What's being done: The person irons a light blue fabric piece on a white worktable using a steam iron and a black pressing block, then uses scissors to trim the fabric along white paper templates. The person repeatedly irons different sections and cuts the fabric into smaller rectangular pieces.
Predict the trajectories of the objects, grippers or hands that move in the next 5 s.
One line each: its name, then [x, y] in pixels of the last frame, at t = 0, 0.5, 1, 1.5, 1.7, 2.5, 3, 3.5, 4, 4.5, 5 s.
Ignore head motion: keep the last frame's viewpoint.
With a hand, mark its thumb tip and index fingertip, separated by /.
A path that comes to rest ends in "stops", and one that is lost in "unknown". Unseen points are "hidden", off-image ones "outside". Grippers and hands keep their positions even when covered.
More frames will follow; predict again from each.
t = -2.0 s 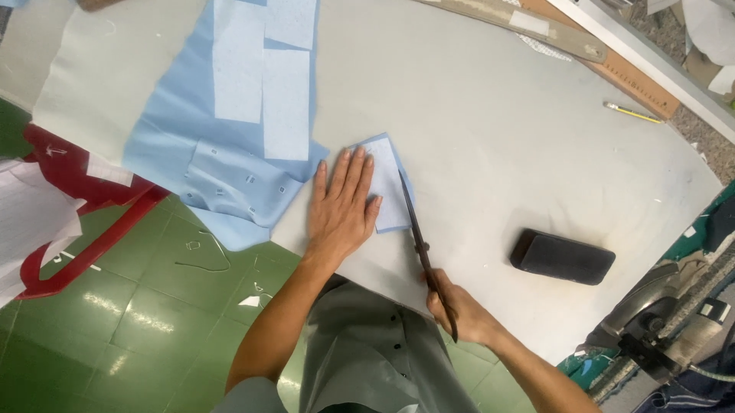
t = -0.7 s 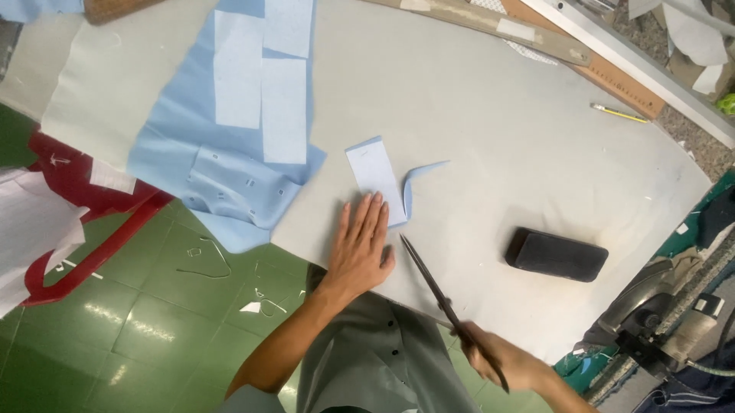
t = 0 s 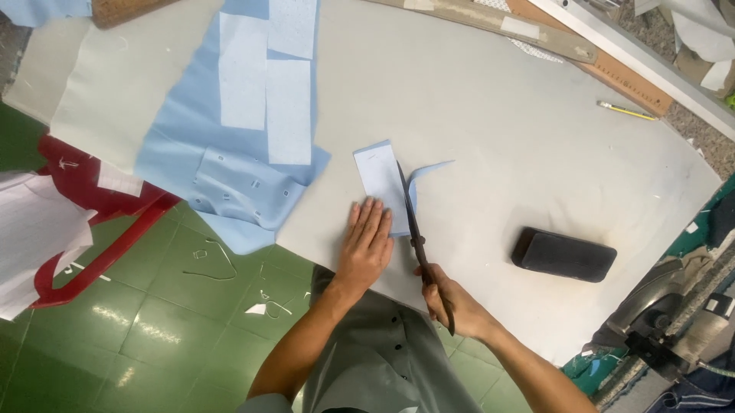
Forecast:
large black tailor's scissors: [418, 243] [469, 220] [391, 209] [377, 189] [364, 194] [291, 174] [267, 130] [409, 147] [426, 186] [437, 162] [406, 212]
small blue fabric rectangle with white template: [382, 187] [447, 164] stops
large light blue fabric with white templates: [252, 115] [252, 115] [256, 100] [263, 95] [264, 92] [274, 83] [286, 60] [239, 23] [272, 15] [273, 50] [271, 60]
crumpled light blue fabric offcut: hidden hidden hidden hidden hidden [237, 178] [205, 163] outside outside stops
left hand: [387, 229]/[389, 212] [387, 243]/[373, 212] [307, 211]/[269, 190] [301, 214]/[273, 201] [302, 214]/[275, 199] [295, 214]/[271, 202] [165, 215]/[158, 210] outside [286, 46]/[288, 2] [331, 193]/[300, 134] [304, 174]/[302, 173]
right hand: [423, 285]/[413, 281] [458, 267]/[456, 251] [424, 239]/[423, 241] [407, 215]/[419, 219] [387, 223]/[398, 227] [304, 198]/[334, 213] [277, 171]/[301, 187] [400, 190]/[393, 195] [403, 230]/[425, 218] [433, 199]/[469, 164] [396, 266]/[405, 243]

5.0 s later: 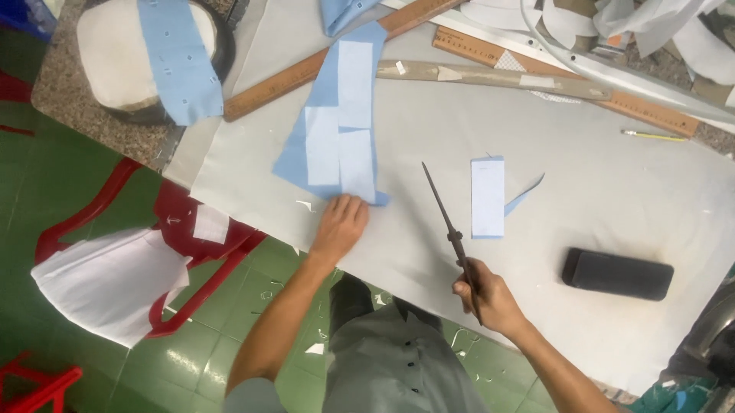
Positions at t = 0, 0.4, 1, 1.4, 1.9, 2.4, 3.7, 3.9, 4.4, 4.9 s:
large black tailor's scissors: [456, 239] [457, 265] [403, 309] [391, 286] [387, 267] [414, 320] [375, 225] [377, 223] [371, 198] [364, 162]
large light blue fabric with white templates: [342, 128] [374, 172] [373, 168] [370, 168] [370, 168] [371, 168] [373, 165] stops
left hand: [366, 212]/[365, 211] [391, 209]/[380, 169] [356, 212]/[348, 179] stops
right hand: [451, 286]/[458, 267] [452, 315]/[451, 295] [404, 349]/[394, 337] [386, 323]/[384, 320] [384, 303]/[382, 299] [422, 352]/[410, 359] [370, 254]/[369, 266] [372, 249]/[371, 263] [368, 221]/[365, 242] [367, 184]/[361, 212]

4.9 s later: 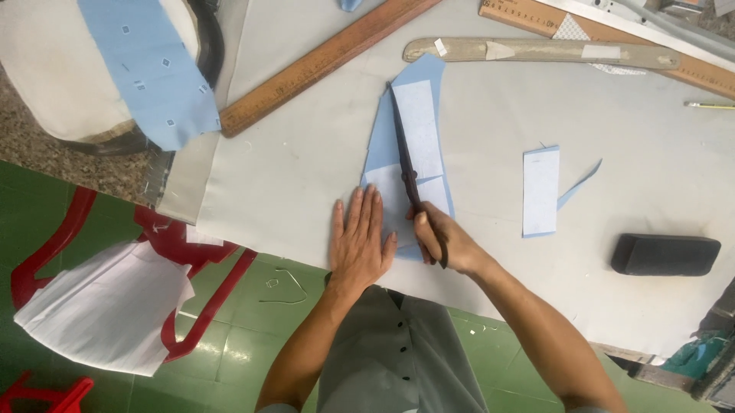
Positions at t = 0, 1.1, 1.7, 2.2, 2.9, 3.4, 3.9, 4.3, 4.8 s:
large black tailor's scissors: [409, 177] [468, 289] [611, 266] [563, 334] [608, 309] [620, 319] [625, 333] [613, 335] [586, 313]
tapered blue fabric piece with one white template: [380, 178] [346, 194] [543, 222] [529, 230] [521, 234] [528, 239] [558, 258] [547, 254] [552, 255]
left hand: [396, 232]/[380, 193] [319, 211]/[324, 202] [508, 225]/[505, 220] [515, 270]/[511, 248] [534, 261]/[512, 232] [546, 252]/[537, 254] [570, 282]/[558, 250] [557, 275]/[545, 240] [558, 275]/[551, 244]
right hand: [421, 209]/[407, 232] [480, 337]/[462, 318] [621, 309]/[584, 298] [579, 381]/[553, 364] [640, 353]/[602, 336] [656, 367]/[610, 349] [660, 381]/[622, 371] [646, 380]/[595, 365] [597, 356]/[573, 349]

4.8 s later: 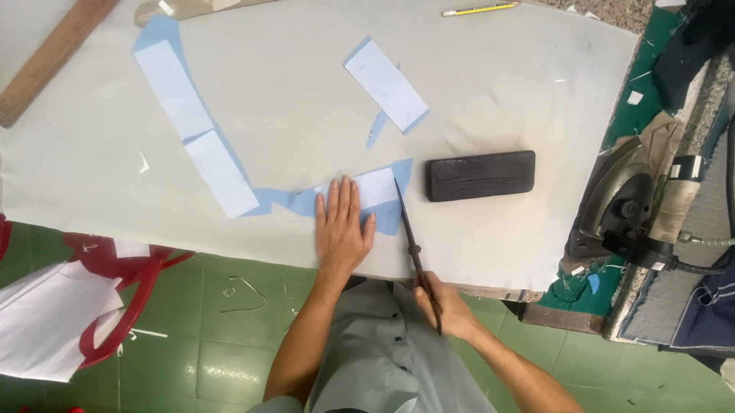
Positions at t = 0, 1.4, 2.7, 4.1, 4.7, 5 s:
large black tailor's scissors: [415, 250] [498, 180] [465, 181] [470, 197] [439, 216] [472, 250]
tapered blue fabric piece with one white template: [359, 194] [341, 202] [352, 197] [345, 191] [318, 166] [348, 205]
left hand: [373, 214]/[354, 182] [345, 214]/[350, 202] [397, 230]/[361, 211] [318, 198]/[308, 200] [344, 200]/[350, 198] [380, 247]/[366, 234]
right hand: [416, 290]/[414, 292] [511, 226]/[501, 223] [491, 212]/[482, 228] [491, 238]/[480, 230] [472, 243]/[466, 246] [509, 281]/[492, 271]

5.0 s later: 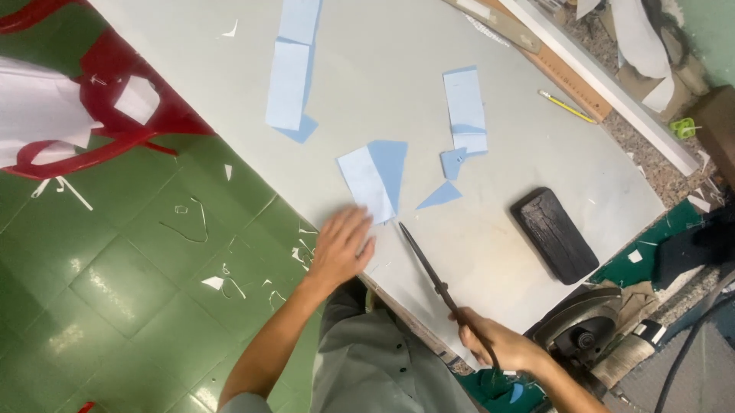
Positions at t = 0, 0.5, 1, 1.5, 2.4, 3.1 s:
large black tailor's scissors: [442, 289] [414, 261] [413, 254] [404, 232] [477, 229] [496, 210]
tapered blue fabric piece with one white template: [372, 179] [368, 181] [370, 182] [371, 182] [439, 118] [448, 97]
small triangular blue fabric scrap: [441, 195] [441, 195] [441, 195] [441, 195] [441, 195] [468, 228]
left hand: [372, 232]/[368, 213] [366, 198]/[353, 165] [366, 197]/[353, 164] [367, 199]/[356, 168] [437, 106]/[422, 92] [413, 222]/[418, 218]
right hand: [461, 330]/[445, 320] [419, 302]/[412, 295] [416, 289]/[412, 290] [400, 262]/[415, 264] [451, 259]/[454, 260] [472, 251]/[474, 239]

